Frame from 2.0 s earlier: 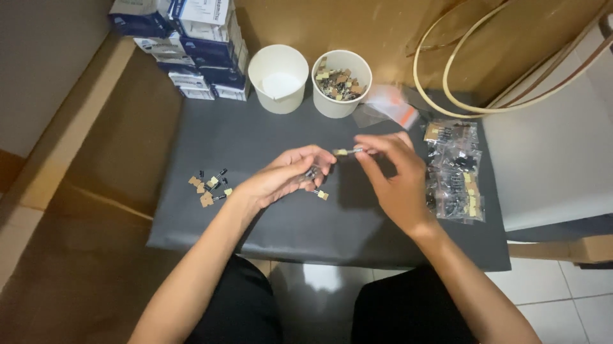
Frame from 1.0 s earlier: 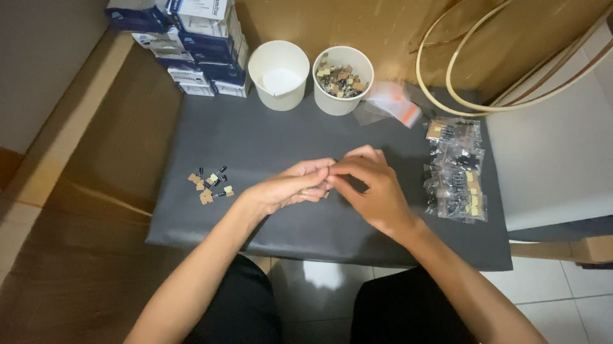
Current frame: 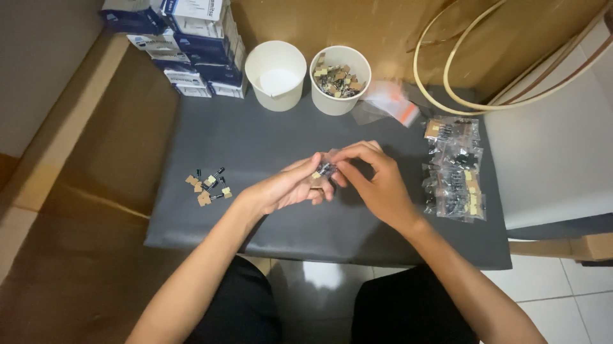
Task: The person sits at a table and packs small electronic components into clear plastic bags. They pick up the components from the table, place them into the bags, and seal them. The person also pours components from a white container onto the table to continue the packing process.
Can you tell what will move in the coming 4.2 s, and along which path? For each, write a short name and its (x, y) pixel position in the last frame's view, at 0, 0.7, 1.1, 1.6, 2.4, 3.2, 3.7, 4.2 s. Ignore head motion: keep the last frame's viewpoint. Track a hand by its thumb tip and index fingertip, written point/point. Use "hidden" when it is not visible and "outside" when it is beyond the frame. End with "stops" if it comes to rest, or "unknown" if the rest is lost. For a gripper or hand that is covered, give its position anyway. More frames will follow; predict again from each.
small clear zip bag: (324, 170) (316, 176) (309, 158) (295, 143) (310, 152) (325, 167) (325, 172) (324, 174)
small circuit board component: (320, 194) (320, 194) (320, 194) (311, 191) (342, 158) (343, 155) (330, 171) hidden
left hand: (318, 153)/(342, 162) (315, 150)/(335, 179) (296, 134)/(334, 154) (274, 120)/(318, 132) (298, 137)/(330, 147) (318, 157)/(341, 163) (322, 161)/(344, 168) (324, 161)/(339, 178)
right hand: (339, 164)/(332, 159) (331, 174)/(321, 168) (342, 159)/(347, 149) (310, 196)/(310, 195) (343, 159)/(342, 152) (353, 154)/(356, 149) (334, 162)/(339, 160) (333, 167)/(338, 167)

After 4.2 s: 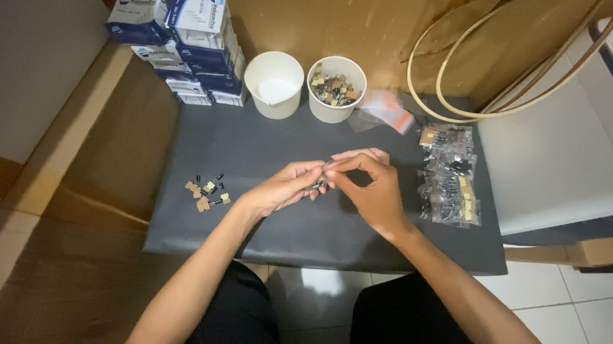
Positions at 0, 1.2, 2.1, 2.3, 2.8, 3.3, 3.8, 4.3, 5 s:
small clear zip bag: (321, 179) (312, 180) (328, 161) (325, 167) (329, 159) (327, 166) (329, 167) (329, 167) (328, 172)
left hand: (321, 165)/(336, 182) (316, 156)/(325, 185) (335, 173)/(339, 173) (334, 176)/(338, 176) (330, 174)/(328, 174) (333, 184)/(332, 170) (328, 166)/(332, 164) (324, 165)/(326, 164) (326, 165)/(327, 158)
right hand: (330, 171)/(334, 171) (323, 182)/(321, 173) (339, 161)/(333, 156) (334, 168)/(327, 159) (342, 163)/(342, 157) (346, 161)/(343, 143) (335, 165)/(334, 159) (332, 165)/(336, 148) (335, 162)/(334, 155)

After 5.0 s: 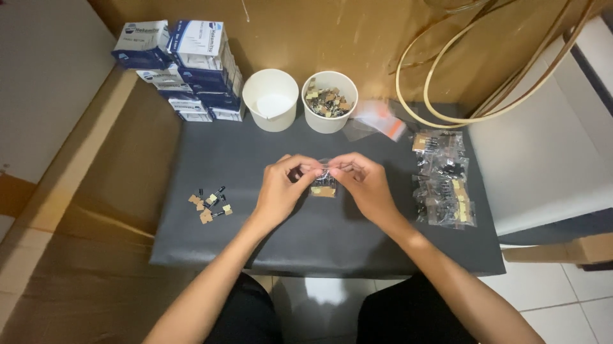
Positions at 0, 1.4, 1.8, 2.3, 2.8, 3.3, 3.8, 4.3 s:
small clear zip bag: (324, 180) (329, 186) (320, 173) (321, 174) (327, 166) (369, 148) (447, 165) (447, 166)
left hand: (321, 173)/(322, 166) (324, 172)/(324, 170) (315, 165)/(313, 166) (312, 164)/(311, 167) (325, 174)/(320, 171) (365, 159)/(360, 154) (428, 158)/(429, 150) (435, 160)/(430, 151)
right hand: (330, 170)/(328, 163) (326, 170)/(325, 170) (314, 180)/(317, 168) (324, 178)/(324, 163) (331, 179)/(335, 166) (368, 165)/(374, 153) (465, 171)/(462, 174) (460, 170)/(467, 179)

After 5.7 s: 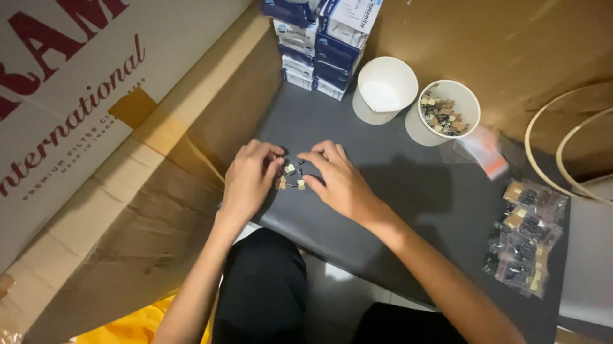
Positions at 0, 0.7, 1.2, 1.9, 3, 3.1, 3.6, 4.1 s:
small circuit board component: (300, 184) (318, 181) (379, 199) hidden hidden hidden hidden hidden
small circuit board component: (290, 168) (300, 167) (356, 181) (400, 207) (398, 208) (398, 208) (398, 208) hidden
small circuit board component: hidden hidden (281, 189) (281, 189) (281, 189) (281, 189) (286, 188) (338, 201)
small circuit board component: hidden hidden (273, 177) (273, 177) (273, 177) (273, 177) (277, 183) (330, 198)
left hand: (280, 161)/(280, 156) (296, 173)/(294, 166) (351, 187)/(350, 182) (390, 213)/(392, 204) (280, 178)/(275, 167) (275, 195)/(267, 175) (278, 195)/(273, 188) (329, 205)/(323, 202)
right hand: (308, 179)/(302, 159) (312, 174)/(306, 162) (378, 189)/(378, 174) (415, 207)/(413, 192) (304, 197)/(297, 177) (292, 191)/(287, 172) (296, 185)/(296, 180) (348, 199)/(353, 198)

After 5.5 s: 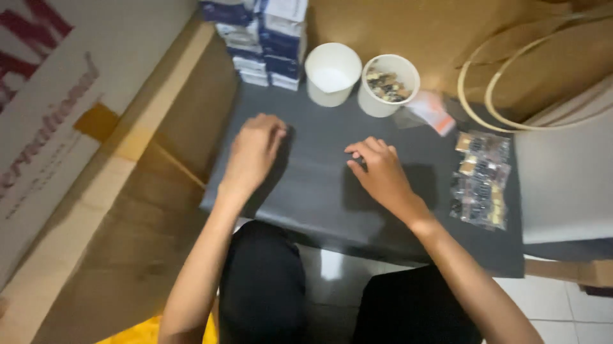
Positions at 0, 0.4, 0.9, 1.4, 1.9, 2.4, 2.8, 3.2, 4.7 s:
white paper cup of components: (389, 85) (389, 85) (389, 85) (389, 85) (389, 85) (389, 85) (388, 86) (407, 92) (266, 114)
small circuit board component: (245, 155) (245, 155) (244, 161) (279, 163) (355, 167) hidden hidden hidden hidden
small circuit board component: (247, 163) (247, 163) (252, 163) (289, 163) (370, 159) (377, 163) stops
left hand: (281, 133)/(282, 133) (243, 176)/(236, 152) (241, 167)/(242, 160) (276, 163)/(279, 161) (348, 165)/(352, 166) (353, 147)/(360, 154) (382, 100)/(364, 92) (387, 109)/(375, 96) (237, 127)/(243, 94)
right hand: (352, 164)/(348, 152) (254, 172)/(248, 143) (258, 164)/(254, 155) (299, 164)/(298, 163) (378, 163)/(374, 157) (395, 138)/(396, 140) (407, 86)/(407, 87) (429, 102)/(425, 93) (287, 141)/(291, 101)

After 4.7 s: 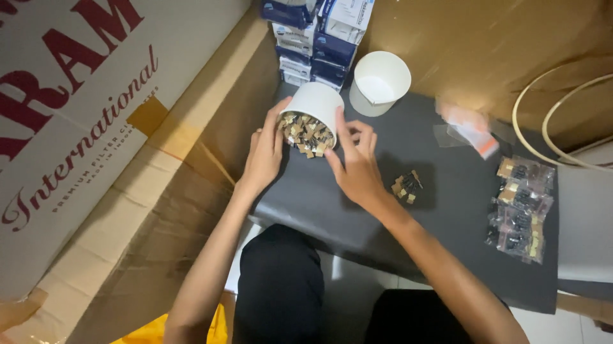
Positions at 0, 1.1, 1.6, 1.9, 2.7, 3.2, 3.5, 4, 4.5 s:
white paper cup of components: (311, 119) (307, 117) (309, 116) (311, 109) (315, 128) (333, 134) (396, 126) (437, 106) (438, 101)
left hand: (280, 130)/(291, 97) (273, 128)/(285, 96) (276, 126)/(287, 93) (280, 119)/(294, 82) (286, 126)/(298, 116) (302, 124)/(318, 113) (363, 130)/(368, 101) (412, 139)/(405, 104) (417, 145)/(405, 106)
right hand: (328, 149)/(338, 109) (328, 148)/(332, 114) (322, 152)/(331, 112) (327, 141)/(341, 99) (330, 143)/(342, 104) (314, 166)/(363, 106) (372, 155)/(433, 100) (413, 122)/(471, 88) (409, 127)/(480, 84)

